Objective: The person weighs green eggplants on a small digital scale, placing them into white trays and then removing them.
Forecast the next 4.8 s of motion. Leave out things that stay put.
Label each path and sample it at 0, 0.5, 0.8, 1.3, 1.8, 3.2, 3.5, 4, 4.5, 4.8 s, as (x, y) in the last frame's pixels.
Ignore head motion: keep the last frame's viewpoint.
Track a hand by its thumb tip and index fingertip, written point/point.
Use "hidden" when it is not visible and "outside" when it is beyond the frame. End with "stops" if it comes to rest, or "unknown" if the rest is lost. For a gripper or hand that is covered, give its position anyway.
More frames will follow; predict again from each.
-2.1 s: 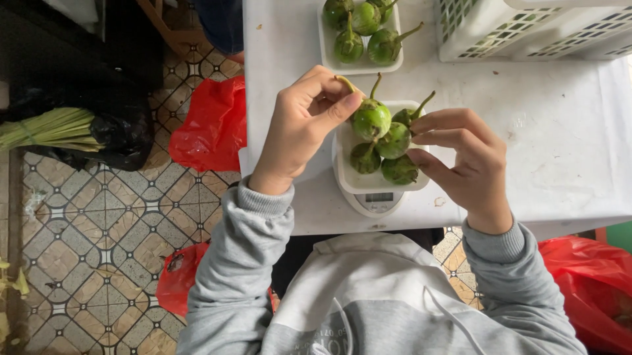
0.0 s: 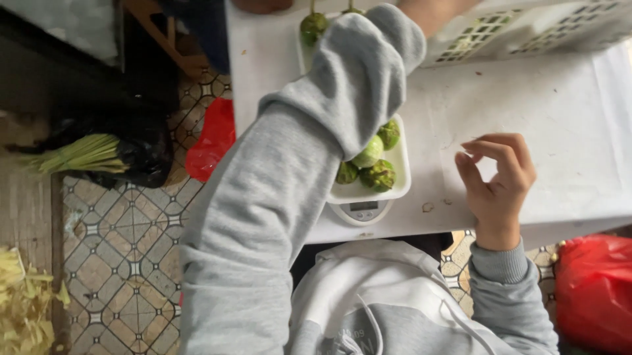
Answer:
white foam tray of green eggplants: (373, 163) (373, 163) (373, 163) (365, 156) (364, 154) (263, 104) (264, 89) (264, 63) stops
pale green round eggplant: (367, 151) (367, 151) (367, 151) (370, 147) (369, 146) (264, 88) (261, 74) (262, 46) stops
right hand: (461, 147)/(467, 146) (456, 151)/(462, 149) (453, 149)/(451, 141) (413, 157)/(402, 128) (404, 158)/(395, 125) (325, 113)/(318, 84) (401, 127)/(386, 111) (437, 157)/(435, 152) (425, 161)/(426, 155) (427, 165)/(431, 159)

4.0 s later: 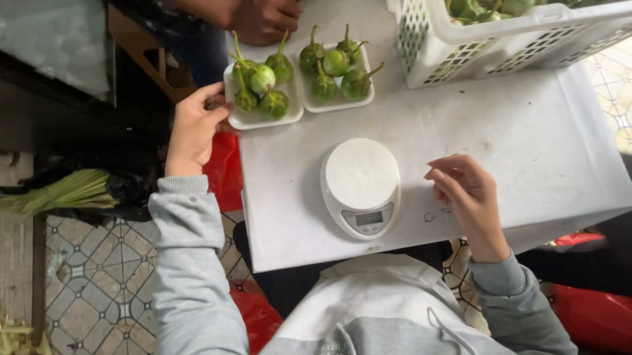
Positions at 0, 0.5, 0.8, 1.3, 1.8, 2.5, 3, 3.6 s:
left hand: (234, 105)/(228, 83) (227, 125)/(219, 113) (302, 193)/(295, 178) (315, 198)/(312, 187) (310, 198)/(310, 192) stops
right hand: (434, 171)/(432, 166) (424, 175)/(425, 169) stops

